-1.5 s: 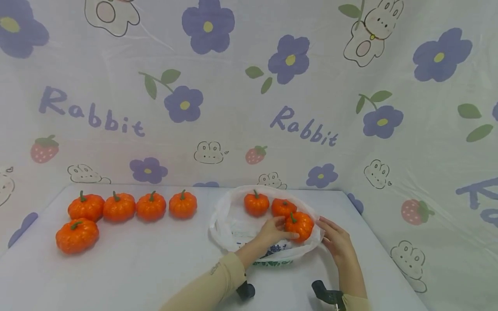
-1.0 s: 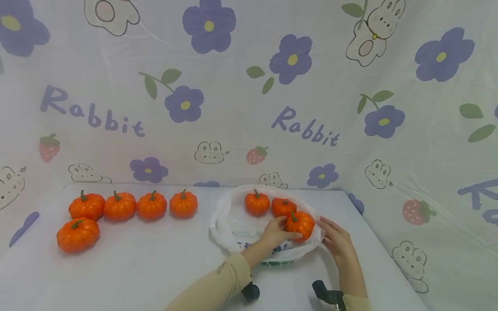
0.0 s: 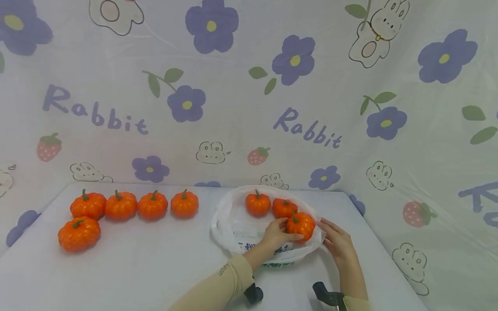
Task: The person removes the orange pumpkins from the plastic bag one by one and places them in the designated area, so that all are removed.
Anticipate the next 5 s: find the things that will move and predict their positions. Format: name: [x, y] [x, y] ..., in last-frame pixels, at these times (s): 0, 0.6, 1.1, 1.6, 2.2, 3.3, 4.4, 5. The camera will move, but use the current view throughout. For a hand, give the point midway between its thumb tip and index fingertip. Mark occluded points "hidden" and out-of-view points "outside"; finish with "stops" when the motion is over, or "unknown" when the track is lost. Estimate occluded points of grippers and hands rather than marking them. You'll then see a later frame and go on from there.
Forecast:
orange pumpkin: [300, 227] [302, 227] [301, 225] [289, 221] [279, 225] [230, 218] [155, 221] [135, 227]
left hand: [297, 219] [297, 218] [296, 217] [286, 212] [279, 212] [233, 211] [164, 213] [148, 219]

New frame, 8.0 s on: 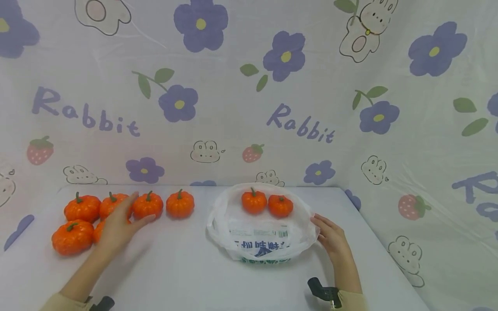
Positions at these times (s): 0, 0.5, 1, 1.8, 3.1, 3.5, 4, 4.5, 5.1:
left hand: [163, 198] [182, 195] [200, 194] [229, 195] [252, 194] [256, 194] [259, 194] [258, 193] [255, 195]

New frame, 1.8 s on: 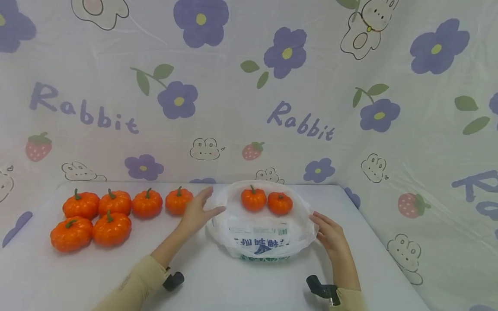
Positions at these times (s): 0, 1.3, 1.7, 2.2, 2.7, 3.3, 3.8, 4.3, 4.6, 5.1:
left hand: [229, 193] [252, 192] [256, 192] [259, 192] [257, 191] [255, 193] [255, 192] [256, 192] [256, 194] [254, 196]

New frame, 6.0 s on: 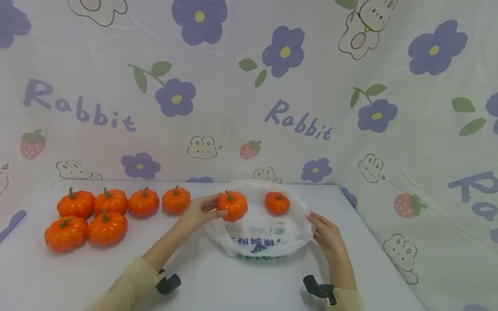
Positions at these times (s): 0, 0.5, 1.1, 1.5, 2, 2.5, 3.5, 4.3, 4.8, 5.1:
orange pumpkin: [232, 206] [202, 210] [171, 217] [154, 219] [150, 223] stops
left hand: [234, 199] [207, 202] [177, 208] [165, 209] [161, 213] [160, 213] [165, 194] [188, 191] [205, 190] [216, 192]

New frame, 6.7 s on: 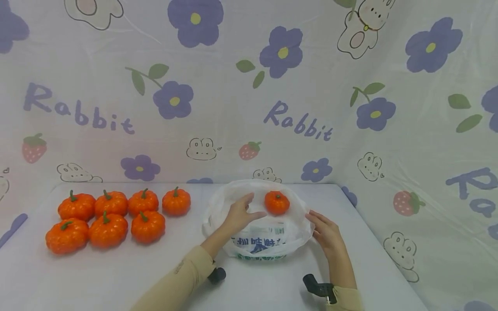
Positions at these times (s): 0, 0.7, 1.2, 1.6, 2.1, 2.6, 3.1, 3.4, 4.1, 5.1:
orange pumpkin with short stem: [277, 203] [277, 203] [277, 203] [276, 202] [277, 203] [277, 204] [278, 204] [277, 205] [277, 205] [259, 202]
left hand: [265, 199] [274, 198] [275, 198] [276, 196] [276, 196] [277, 196] [276, 197] [276, 199] [276, 198] [260, 196]

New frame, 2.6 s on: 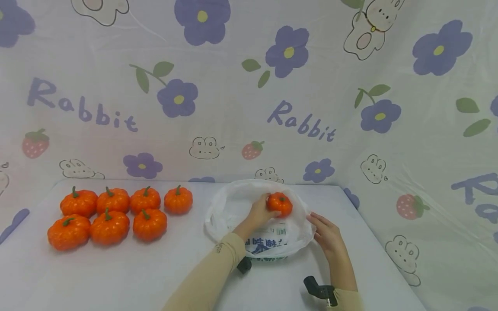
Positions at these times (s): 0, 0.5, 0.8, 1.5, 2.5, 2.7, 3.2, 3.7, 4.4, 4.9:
orange pumpkin with short stem: [279, 205] [280, 205] [280, 206] [279, 206] [262, 202] [255, 203] [228, 204] [197, 206] [189, 214] [185, 220]
left hand: [279, 197] [279, 198] [278, 200] [279, 199] [262, 196] [256, 197] [231, 199] [203, 202] [193, 207] [193, 210]

